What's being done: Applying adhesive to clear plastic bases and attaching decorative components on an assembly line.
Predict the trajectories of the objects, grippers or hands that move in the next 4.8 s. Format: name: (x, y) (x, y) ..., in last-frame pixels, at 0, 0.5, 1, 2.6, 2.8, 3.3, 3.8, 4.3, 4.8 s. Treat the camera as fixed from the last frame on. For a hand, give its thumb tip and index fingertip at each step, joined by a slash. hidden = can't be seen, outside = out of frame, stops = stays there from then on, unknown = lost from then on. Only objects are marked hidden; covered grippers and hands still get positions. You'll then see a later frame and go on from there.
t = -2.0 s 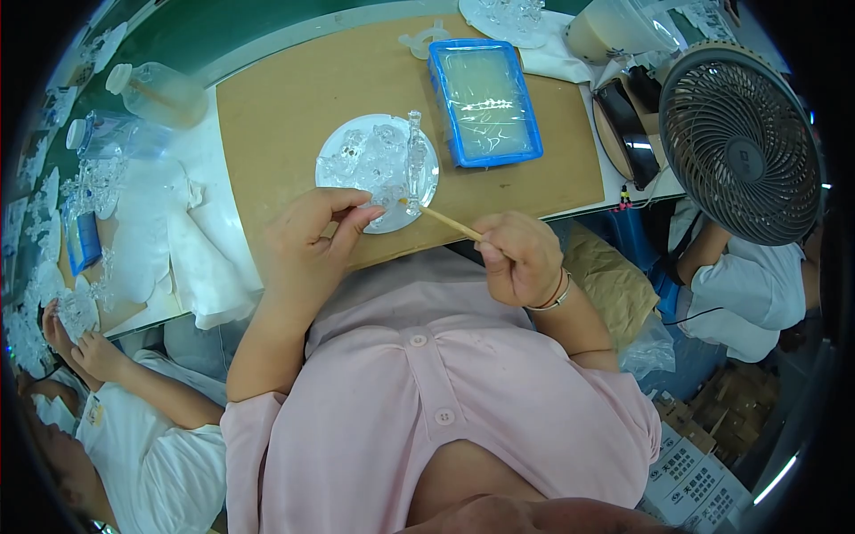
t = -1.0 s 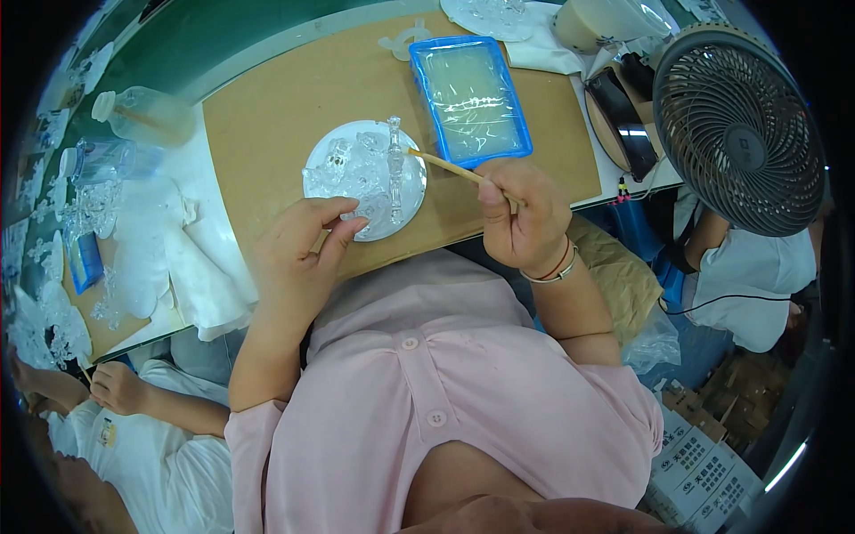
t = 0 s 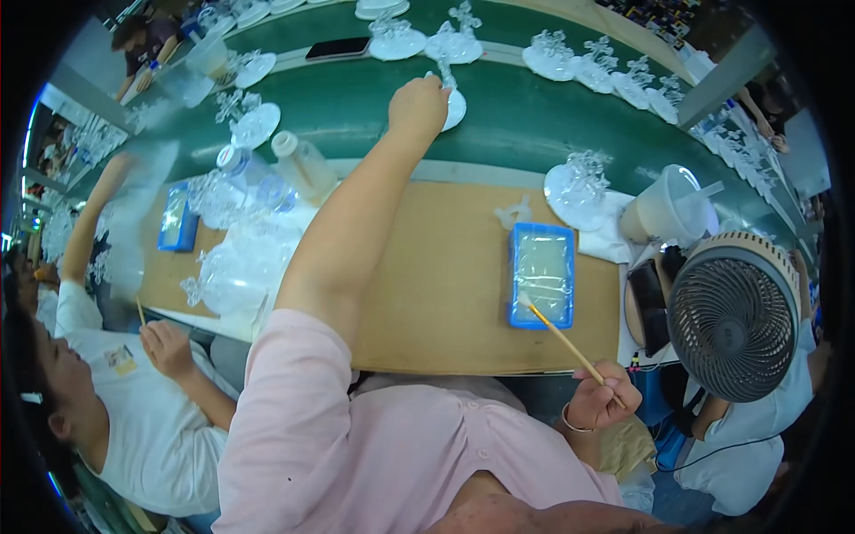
wooden applicator stick: (572, 350) (606, 337) (602, 340) (560, 332) (586, 334) (524, 359) (490, 348) (481, 352) (456, 349)
clear plastic ornament on round white base: (445, 104) (584, 189) stops
clear plastic ornament on round white base: (397, 41) (397, 41) (405, 41) (447, 309) (445, 310) (446, 316) stops
left hand: (451, 89)/(441, 92) (401, 41)/(390, 24) (403, 28)/(391, 23) (421, 287)/(420, 273) (411, 290)/(409, 275) (417, 301)/(411, 289) (419, 306)/(415, 296) stops
right hand: (599, 396)/(611, 380) (622, 397)/(634, 381) (614, 394)/(627, 380) (572, 345)/(576, 338) (613, 348)/(609, 342) (551, 376)/(555, 366) (504, 359)/(503, 357) (502, 361)/(503, 359) (482, 362)/(476, 360)

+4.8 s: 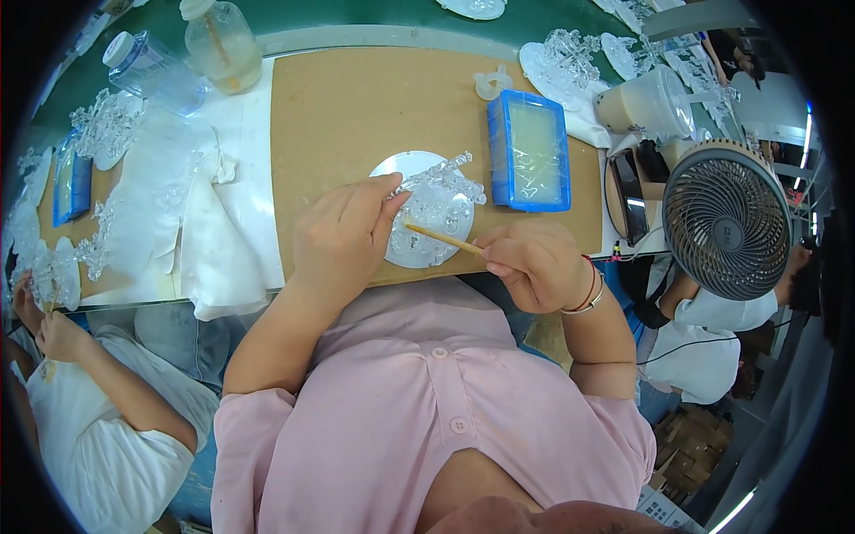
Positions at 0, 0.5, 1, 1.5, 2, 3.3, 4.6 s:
wooden applicator stick: (457, 243) (443, 242) (442, 203) (509, 214) (530, 197) (514, 248) (580, 231)
clear plastic ornament on round white base: (423, 208) (423, 206) (424, 206) (435, 206) (431, 206) (415, 198) (437, 185)
left hand: (401, 195)/(396, 182) (397, 193)/(393, 179) (398, 188)/(397, 181) (394, 189)/(393, 182) (386, 187)/(378, 181) (359, 186)/(349, 176) (391, 170)/(407, 119)
right hand: (491, 257)/(490, 255) (462, 270)/(463, 269) (448, 232)/(455, 224) (510, 216)/(520, 210) (540, 207)/(545, 202) (527, 262)/(536, 262) (605, 244)/(603, 236)

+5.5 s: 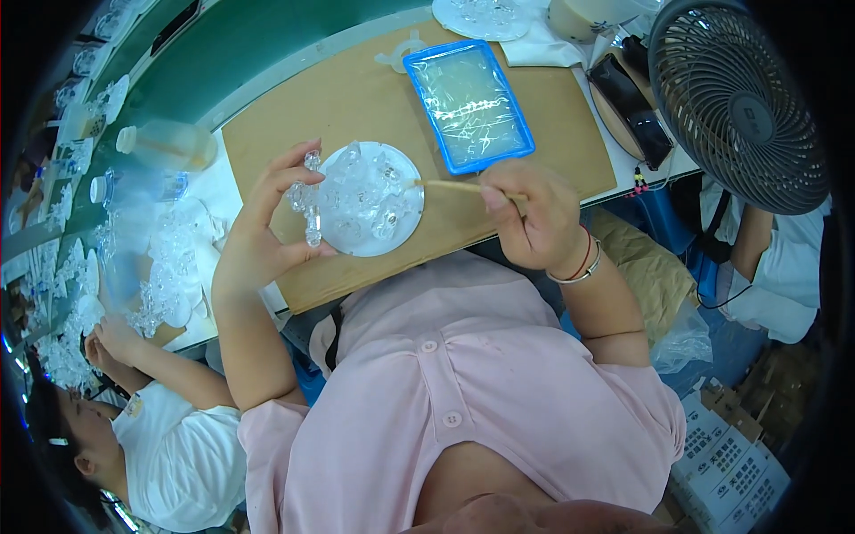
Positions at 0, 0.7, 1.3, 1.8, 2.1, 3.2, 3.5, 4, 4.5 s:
wooden applicator stick: (470, 188) (468, 194) (439, 243) (550, 177) (547, 187) (460, 205) (461, 238) (446, 239) (471, 242)
left hand: (336, 260)/(323, 177) (362, 268)/(328, 192) (386, 257)/(332, 204) (385, 236)/(311, 190) (335, 231)/(275, 183) (340, 222)/(316, 201) (353, 232)/(333, 221) (341, 233)/(321, 210) (342, 237)/(338, 217)
right hand: (484, 195)/(485, 188) (492, 198)/(493, 194) (473, 257)/(473, 252) (591, 188)/(589, 180) (592, 201)/(588, 190) (480, 212)/(482, 207) (483, 237)/(484, 238) (477, 242)/(476, 241) (505, 237)/(507, 232)

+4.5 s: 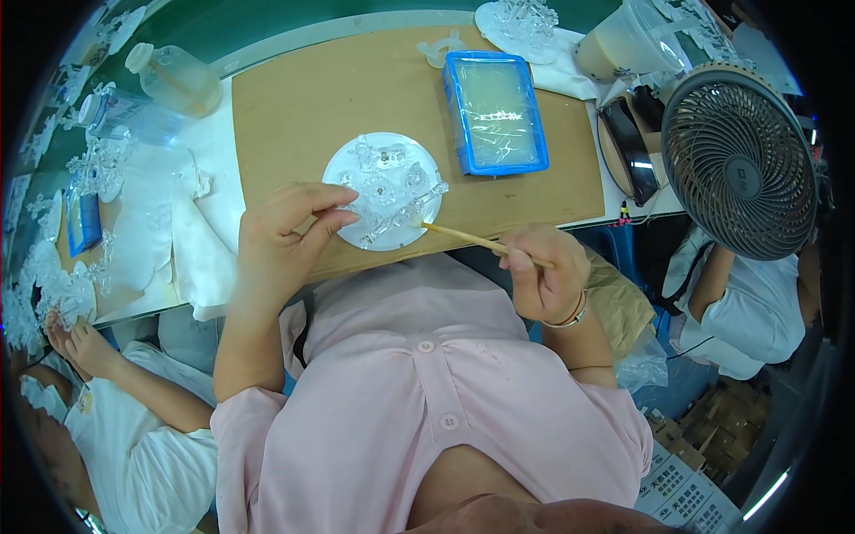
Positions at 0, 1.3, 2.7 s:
wooden applicator stick: (484, 243) (496, 213) (467, 251)
clear plastic ornament on round white base: (383, 191) (393, 181) (397, 179)
left hand: (345, 218)/(348, 195) (378, 218)/(372, 205) (396, 217)/(388, 207)
right hand: (518, 243)/(519, 239) (521, 201)/(522, 199) (496, 268)/(501, 265)

